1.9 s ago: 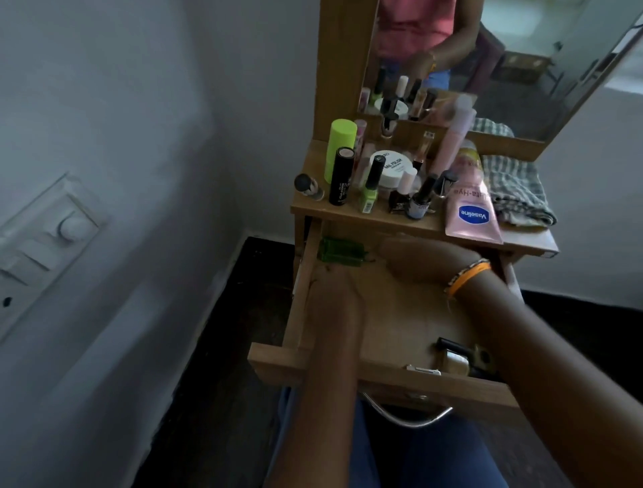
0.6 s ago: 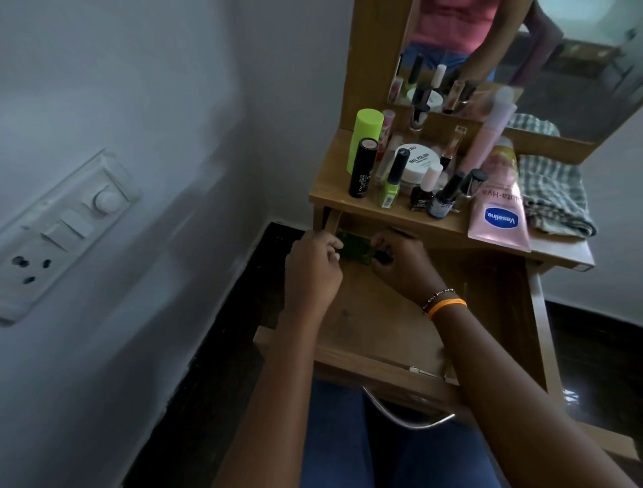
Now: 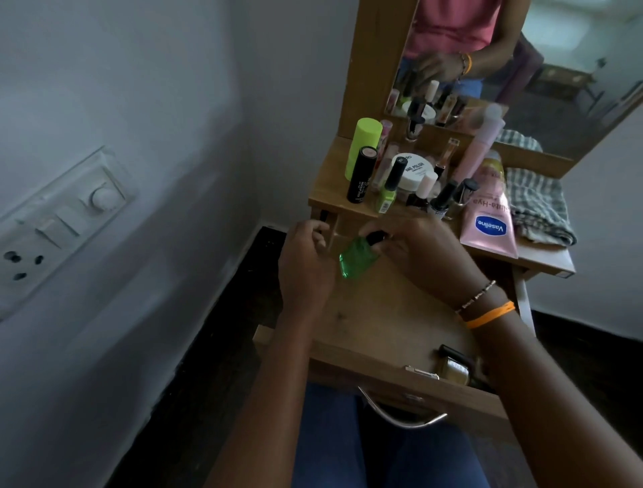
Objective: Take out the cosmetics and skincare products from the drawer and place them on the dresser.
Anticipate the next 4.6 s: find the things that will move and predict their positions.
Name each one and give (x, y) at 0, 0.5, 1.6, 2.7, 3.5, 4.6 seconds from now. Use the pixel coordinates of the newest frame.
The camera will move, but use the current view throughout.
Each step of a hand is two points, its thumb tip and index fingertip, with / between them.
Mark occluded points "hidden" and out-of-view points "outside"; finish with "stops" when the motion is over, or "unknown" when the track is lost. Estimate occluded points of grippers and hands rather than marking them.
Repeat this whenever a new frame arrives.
green bottle with black cap: (359, 256) (325, 162) (332, 167) stops
beige nail polish with black cap: (474, 366) (474, 366) hidden (439, 291) (536, 234) (524, 229)
left hand: (322, 239)/(327, 224) (317, 243)/(324, 223) (404, 282)/(408, 285) (427, 293)/(432, 289) (423, 300)/(432, 302) (417, 303)/(424, 304)
right hand: (377, 242)/(361, 232) (333, 129)/(325, 116) (446, 348)/(436, 344) (456, 299)/(463, 283) (553, 219)/(564, 211) (467, 359)/(460, 357)

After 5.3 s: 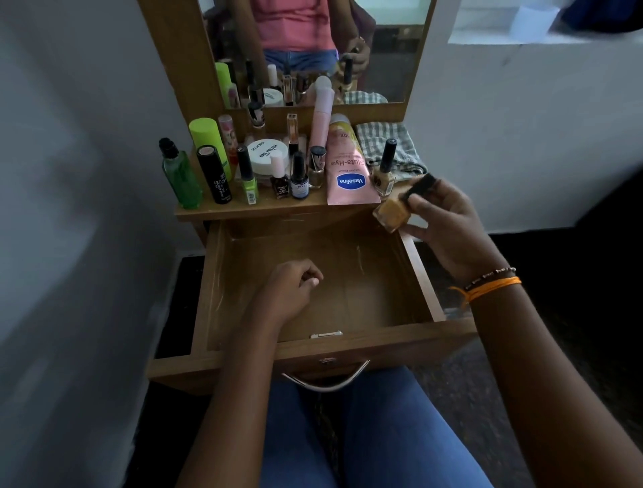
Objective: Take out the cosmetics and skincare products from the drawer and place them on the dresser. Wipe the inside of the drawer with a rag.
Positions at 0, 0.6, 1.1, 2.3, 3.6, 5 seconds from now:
mustard nail polish with black cap: (397, 209) (407, 174) (424, 173) (318, 114) (299, 149) (300, 144)
checkered rag: (392, 147) (392, 147) (392, 147) hidden hidden (426, 153)
left hand: (316, 274)/(324, 272) (317, 274)/(324, 273) (316, 275)/(324, 272) (310, 255)/(317, 254) (305, 250)/(313, 247) (312, 260)/(319, 261)
right hand: (406, 201)/(403, 186) (415, 163)/(411, 141) (432, 167)/(436, 155) (325, 105)/(324, 87) (304, 133)/(305, 113) (433, 156)/(441, 160)

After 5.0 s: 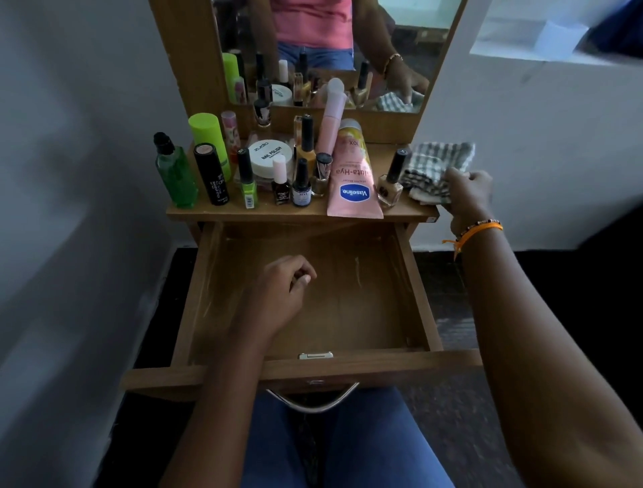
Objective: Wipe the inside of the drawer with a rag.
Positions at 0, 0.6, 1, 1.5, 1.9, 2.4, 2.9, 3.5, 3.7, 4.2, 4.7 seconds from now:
checkered rag: (437, 169) (353, 294) (347, 283) (351, 283) (278, 243) (335, 248) (263, 250) (235, 339) (239, 281) (250, 345) (354, 314)
left hand: (308, 272)/(315, 273) (295, 273)/(302, 274) (289, 275)/(296, 278) (286, 288)/(295, 290) (249, 271)/(262, 281) (245, 278)/(258, 292) (189, 296)/(202, 282) (173, 310)/(188, 284) (171, 310)/(186, 282) (182, 308)/(205, 283) (225, 303)/(246, 291)
right hand: (444, 172)/(452, 177) (364, 298)/(377, 278) (326, 278)/(354, 243) (335, 272)/(363, 245) (279, 248)/(288, 235) (348, 229)/(369, 225) (266, 248)/(275, 219) (246, 341)/(231, 334) (244, 285)/(234, 267) (246, 335)/(216, 323) (365, 300)/(348, 299)

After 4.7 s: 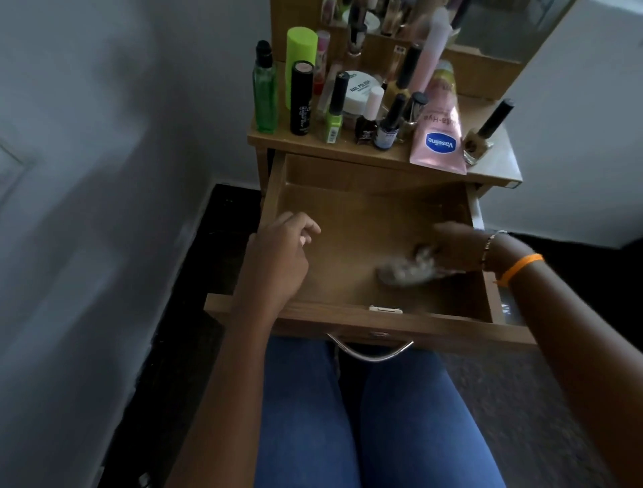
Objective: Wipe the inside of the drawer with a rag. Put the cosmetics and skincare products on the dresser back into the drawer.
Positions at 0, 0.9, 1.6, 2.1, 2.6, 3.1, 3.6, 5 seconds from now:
checkered rag: (412, 268) (416, 217) (453, 305) (358, 296) (435, 303) (429, 236) (511, 231) (502, 107)
left hand: (298, 235)/(318, 226) (330, 243)/(341, 250) (353, 248)/(356, 250) (332, 231)/(349, 237) (343, 232)/(357, 229) (412, 223)/(417, 221) (448, 206)/(453, 218) (430, 226)/(434, 228)
right hand: (427, 255)/(407, 253) (406, 217)/(410, 208) (446, 290)/(449, 295) (337, 293)/(333, 299) (414, 287)/(412, 300) (447, 231)/(447, 209) (495, 227)/(508, 202) (533, 115)/(505, 83)

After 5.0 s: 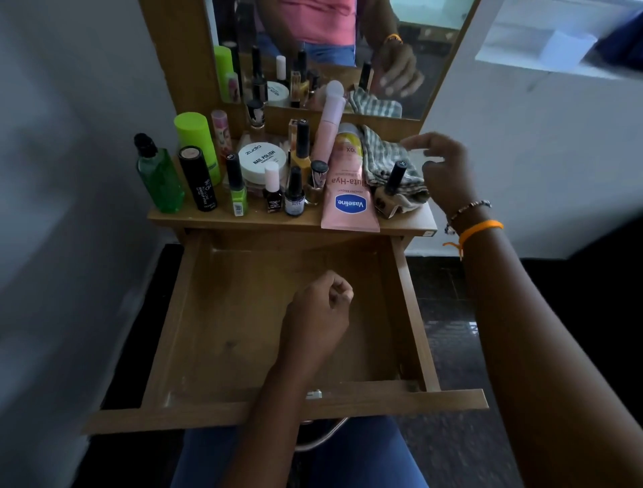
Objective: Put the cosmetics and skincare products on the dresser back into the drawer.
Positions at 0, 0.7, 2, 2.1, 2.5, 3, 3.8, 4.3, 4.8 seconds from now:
pink Vaseline tube: (349, 183) (349, 183) (350, 205) (351, 224) (357, 298) (368, 300) (360, 309) stops
slim pink spray bottle: (328, 129) (328, 129) (328, 129) (328, 129) (328, 129) (328, 129) (337, 152) (325, 212) (308, 295)
left hand: (350, 288)/(354, 290) (326, 276)/(336, 280) (326, 274)/(336, 270) (322, 269)/(325, 260) (314, 258)/(323, 261) (344, 320)/(352, 291) (307, 301)/(322, 286) (307, 293)/(327, 286) (307, 266)/(333, 274)
right hand: (431, 170)/(400, 143) (330, 235)/(334, 223) (365, 253)/(365, 258) (375, 272)/(377, 278) (383, 362)/(381, 364) (362, 335)/(354, 327) (345, 178)/(338, 157) (349, 167)/(343, 149) (314, 302)/(307, 281)

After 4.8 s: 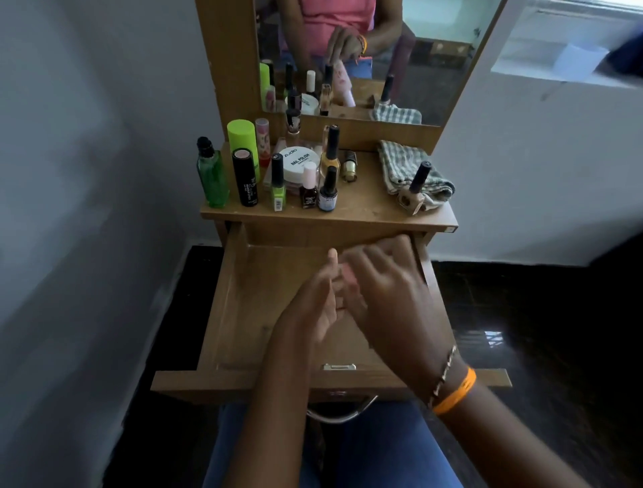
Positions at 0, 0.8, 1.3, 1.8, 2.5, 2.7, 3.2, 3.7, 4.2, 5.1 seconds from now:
mustard nail polish with black cap: (330, 159) (330, 159) (330, 159) (330, 159) (330, 159) (330, 159) (330, 159) (330, 159) (330, 159) (377, 156)
slim pink spray bottle: (349, 275) (324, 282) (311, 278) (314, 282) (331, 281) (328, 276) (321, 273) (321, 270) (327, 273) (320, 271)
round white jar: (298, 164) (298, 164) (288, 157) (315, 186) (348, 264) stops
clear nail polish with black cap: (293, 127) (293, 127) (293, 127) (293, 127) (293, 127) (293, 127) (293, 127) (353, 113) (367, 191) (370, 192)
peach lip gloss tube: (325, 140) (325, 140) (325, 140) (325, 140) (325, 140) (325, 140) (325, 140) (325, 140) (325, 140) (373, 129)
left hand: (340, 256)/(363, 265) (321, 284)/(331, 268) (318, 277)/(321, 265) (316, 285)/(319, 275) (310, 284)/(317, 272) (315, 283)/(318, 273) (320, 268)/(311, 255) (321, 259)/(312, 245) stops
right hand: (351, 283)/(345, 264) (309, 101)/(301, 105) (297, 180)/(278, 144) (309, 212)/(287, 152) (347, 277)/(338, 243) (340, 277)/(324, 263) (299, 109)/(286, 96) (362, 88)/(347, 89) (365, 171)/(359, 148) (377, 125)/(379, 121)

